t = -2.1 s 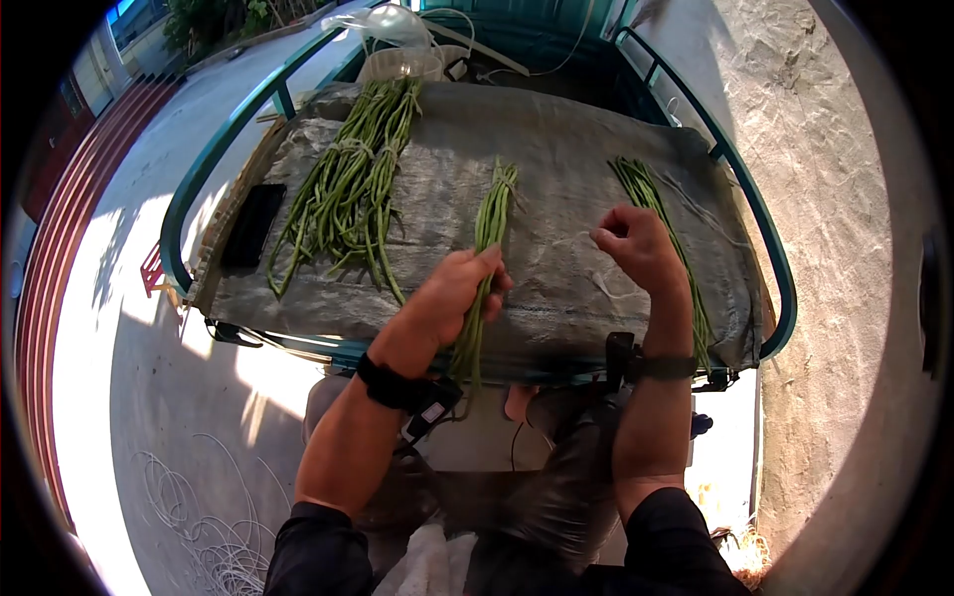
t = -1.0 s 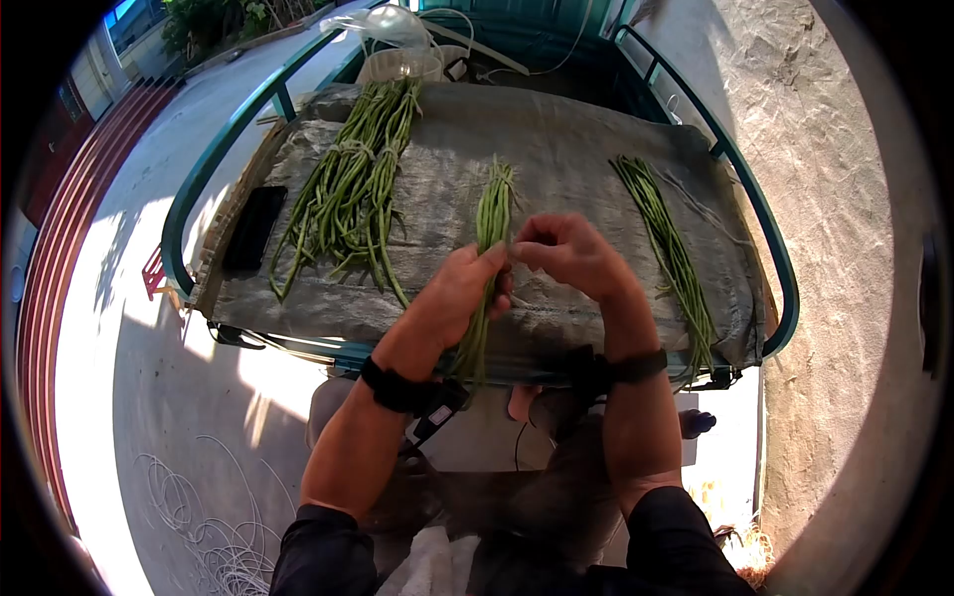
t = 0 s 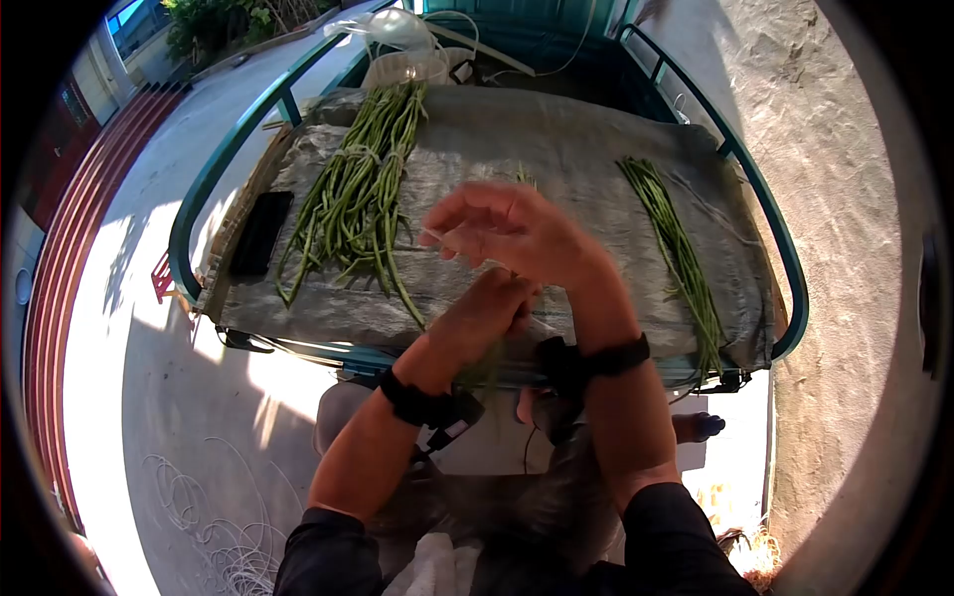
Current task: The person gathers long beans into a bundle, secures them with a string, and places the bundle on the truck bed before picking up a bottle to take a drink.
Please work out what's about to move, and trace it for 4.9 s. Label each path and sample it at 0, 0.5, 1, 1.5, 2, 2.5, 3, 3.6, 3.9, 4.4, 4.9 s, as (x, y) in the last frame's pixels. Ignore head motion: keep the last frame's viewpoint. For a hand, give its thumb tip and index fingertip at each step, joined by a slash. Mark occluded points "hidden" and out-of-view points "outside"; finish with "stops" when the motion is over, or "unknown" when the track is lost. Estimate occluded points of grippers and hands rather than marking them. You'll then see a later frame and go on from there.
bundle of green long beans: (507, 291) (502, 277) (494, 278) (504, 273) (509, 250) (513, 267) (509, 269) (510, 276) (509, 278) stops
short white string: (444, 238) (537, 218) (499, 253) (526, 265) (514, 255) (514, 255) (511, 260) (514, 271) stops
left hand: (541, 272)/(539, 291) (505, 242)/(524, 267) (496, 231)/(522, 255) (515, 249)/(526, 279) (517, 248)/(521, 268) (498, 263)/(514, 271) (490, 262)/(496, 255) (508, 275)/(496, 270) (494, 269)/(493, 261) (488, 271)/(484, 262) (503, 265)/(500, 248)
right hand: (445, 236)/(429, 226) (554, 213)/(547, 222) (503, 256)/(483, 244) (531, 259)/(521, 264) (529, 263)/(528, 259) (536, 273)/(532, 265) (526, 274)/(529, 262) (536, 284)/(533, 274) (540, 284)/(532, 275) (541, 289)/(544, 288) (525, 255)/(532, 262)

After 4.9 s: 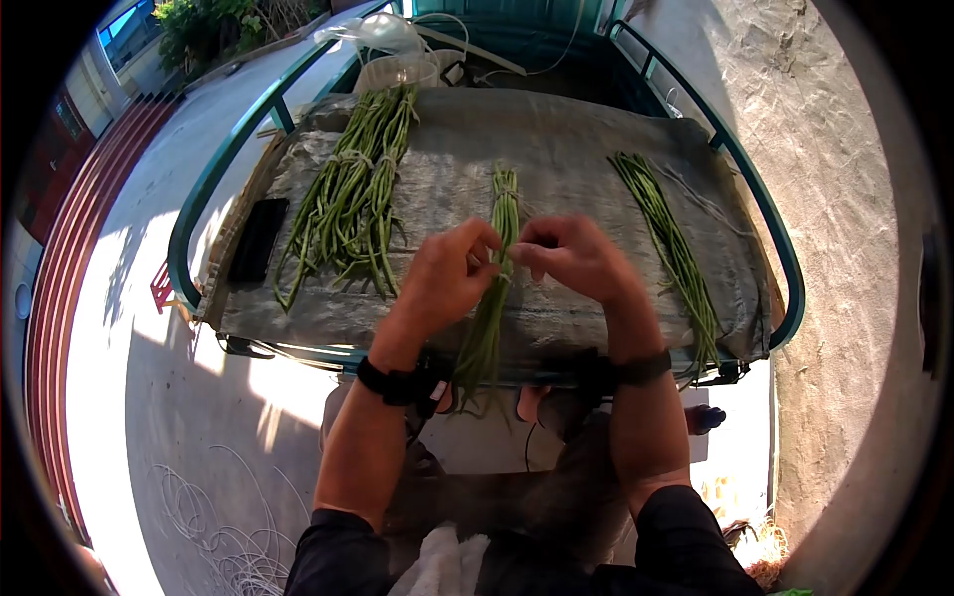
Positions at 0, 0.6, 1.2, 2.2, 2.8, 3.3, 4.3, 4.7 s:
left hand: (495, 264)/(492, 247) (509, 274)/(503, 264) (509, 273)/(501, 269) (494, 264)/(483, 244) (499, 260)/(491, 240) (486, 266)/(493, 236) (500, 285)/(494, 277) (490, 282)/(488, 274)
right hand: (516, 252)/(523, 259) (505, 257)/(514, 262) (520, 271)/(516, 259) (513, 277)/(513, 272) (507, 283)/(511, 272) (501, 275)/(504, 277) (513, 269)/(517, 276) (513, 285)/(515, 278)

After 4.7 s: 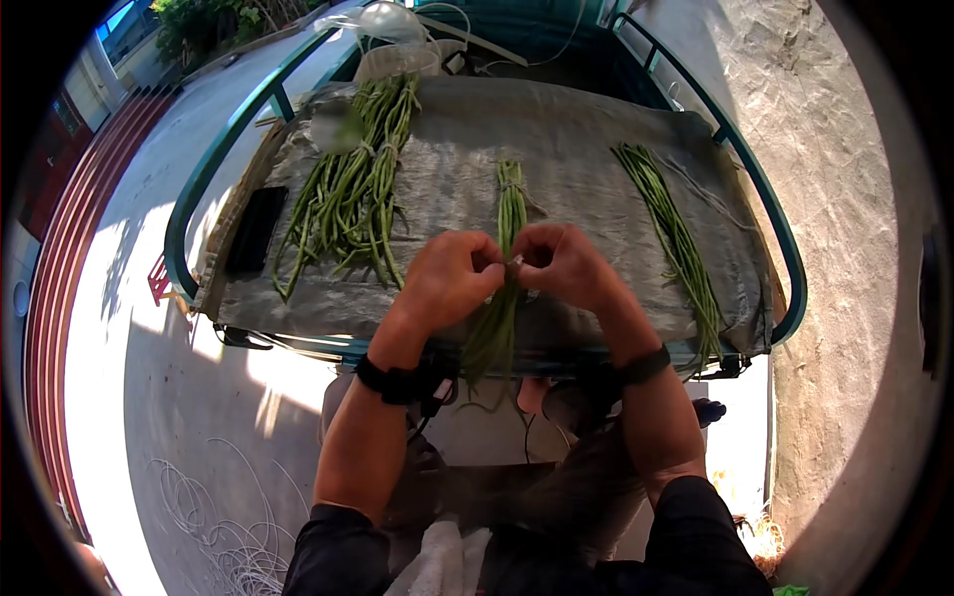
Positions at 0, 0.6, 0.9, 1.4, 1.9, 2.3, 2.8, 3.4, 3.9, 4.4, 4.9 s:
bundle of green long beans: (508, 279) (503, 280) (502, 282) (502, 279) (500, 276) (500, 276) (504, 262) (525, 266) (501, 231) (341, 240) (334, 118)
short white string: (511, 262) (497, 262) (497, 270) (498, 269) (497, 271) (497, 277) (509, 271) (528, 277) (505, 300) (391, 361) (334, 104)
left hand: (495, 271)/(492, 263) (493, 258)/(500, 247) (491, 264)/(501, 250) (485, 265)/(495, 254) (478, 261)/(480, 252) (480, 260)/(479, 254) (496, 249)/(479, 246) (506, 246)/(502, 245) (484, 203)/(510, 210) (330, 207)/(395, 190) (358, 6)/(374, 25)
right hand: (518, 274)/(520, 268) (516, 263)/(512, 254) (516, 263)/(518, 258) (514, 264)/(517, 261) (514, 274)/(524, 272) (519, 283)/(526, 281) (525, 245)/(533, 247) (512, 234)/(529, 239) (485, 248)/(502, 225) (546, 235)/(550, 230) (544, 239)/(547, 234)

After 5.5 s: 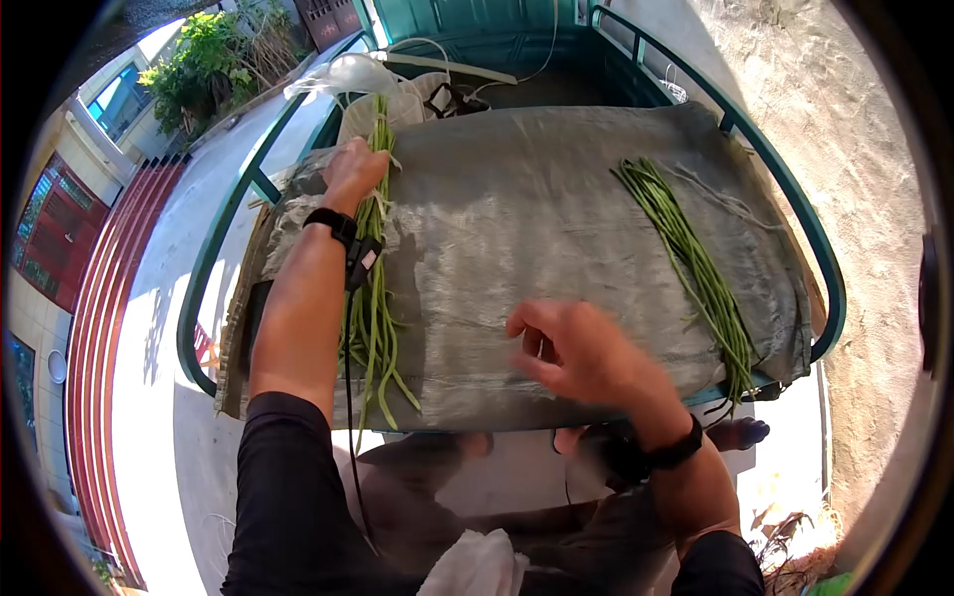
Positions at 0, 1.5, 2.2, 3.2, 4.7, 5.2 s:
left hand: (380, 153)/(362, 156) (398, 377)/(416, 352) outside unknown
right hand: (520, 360)/(526, 335) (514, 315)/(514, 317) (521, 319)/(526, 319) (499, 325)/(502, 323) (494, 330)/(502, 322) (510, 344)/(515, 330)

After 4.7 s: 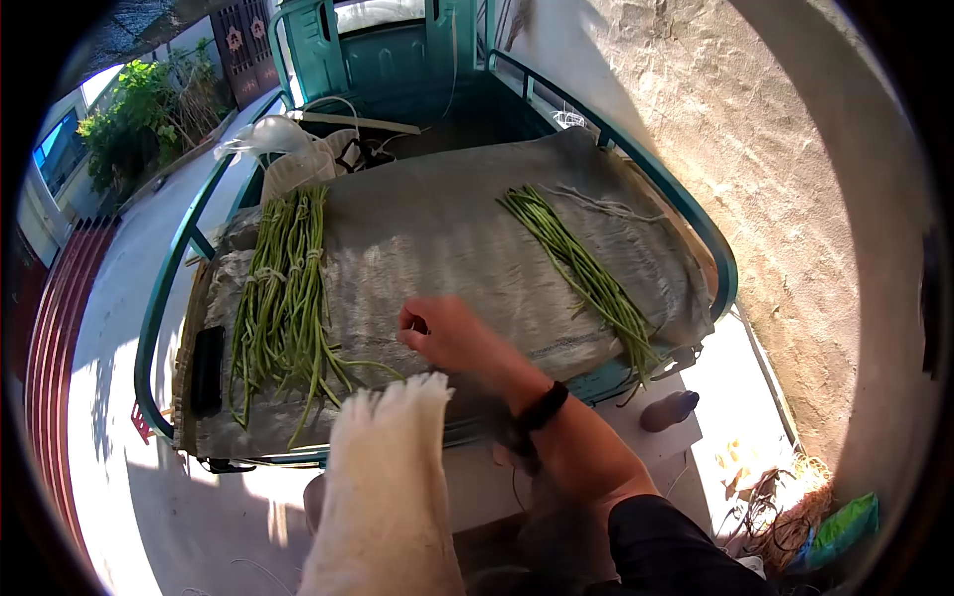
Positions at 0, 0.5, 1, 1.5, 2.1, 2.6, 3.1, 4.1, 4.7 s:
right hand: (402, 337)/(408, 331) (418, 349)/(422, 338) (415, 347)/(422, 339) (418, 345)/(422, 338) (420, 344)/(422, 334) (421, 345)/(422, 333) (422, 343)/(422, 335) (423, 345)/(426, 337) (519, 226)/(514, 227)

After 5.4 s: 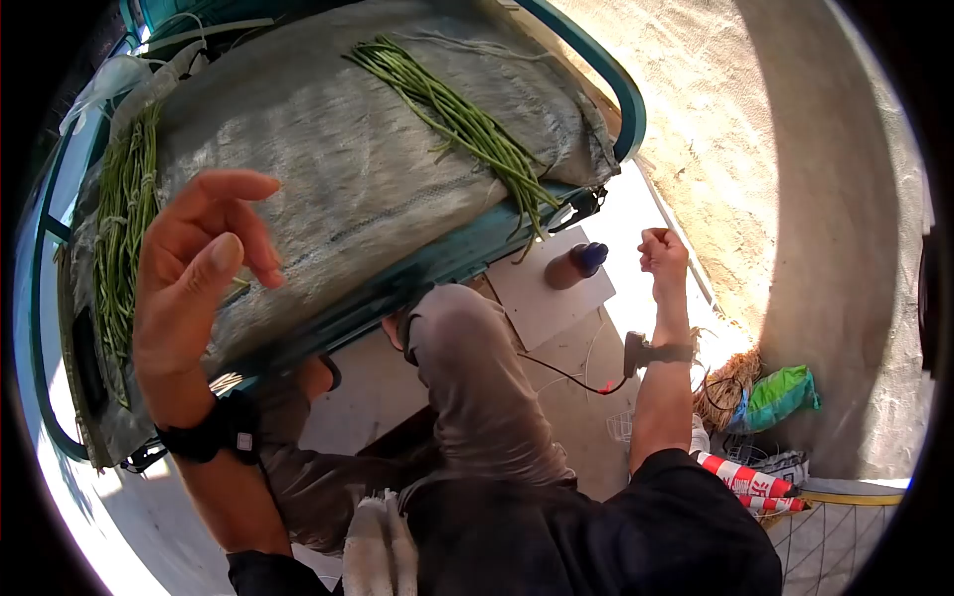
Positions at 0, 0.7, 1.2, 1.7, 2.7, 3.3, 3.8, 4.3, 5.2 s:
blue-necked bottle of dark drink: (574, 267) (576, 263) (577, 266) (642, 275) (202, 180) (206, 185) (198, 210) (225, 210) (215, 202)
blue bottle cap: (595, 255) (593, 256) (597, 258) (689, 257) (246, 44) (185, 123) (93, 135) (89, 181) (71, 208)
left hand: (234, 245)/(272, 185) (269, 189)/(289, 171) (253, 178)/(280, 162) (135, 178)/(165, 160) (105, 193)/(108, 177) (180, 169)/(138, 109) (61, 163)/(67, 145) (54, 208)/(75, 193) (44, 233)/(58, 218)
right hand: (644, 230)/(643, 233) (559, 262)/(592, 258) (563, 262)/(597, 261) (647, 275)/(673, 251) (215, 196)/(225, 95) (204, 235)/(203, 129) (207, 248)/(214, 143) (260, 270)/(230, 196) (226, 97)/(268, 42)

